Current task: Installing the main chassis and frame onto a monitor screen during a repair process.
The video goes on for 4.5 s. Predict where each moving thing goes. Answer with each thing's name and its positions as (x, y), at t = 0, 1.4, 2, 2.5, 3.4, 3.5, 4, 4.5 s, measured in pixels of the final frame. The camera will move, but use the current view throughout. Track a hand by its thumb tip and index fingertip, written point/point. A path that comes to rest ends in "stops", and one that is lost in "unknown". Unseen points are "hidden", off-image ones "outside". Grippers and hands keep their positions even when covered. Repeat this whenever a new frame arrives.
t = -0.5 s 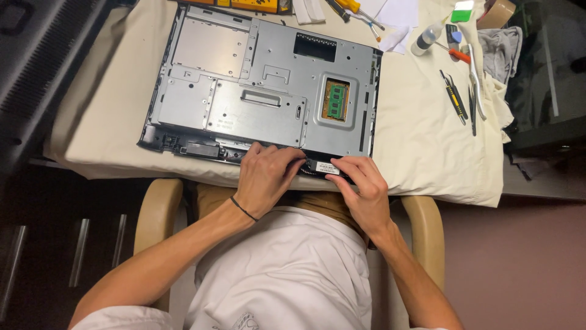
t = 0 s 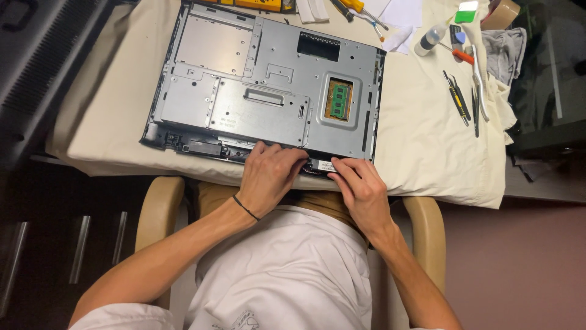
right hand: (332, 173)/(331, 161) (351, 178)/(347, 173) (353, 179)/(346, 168) (358, 182)/(341, 168) (347, 176)/(341, 168) (345, 176)/(340, 169) (347, 174)/(344, 171) (346, 176)/(346, 178)

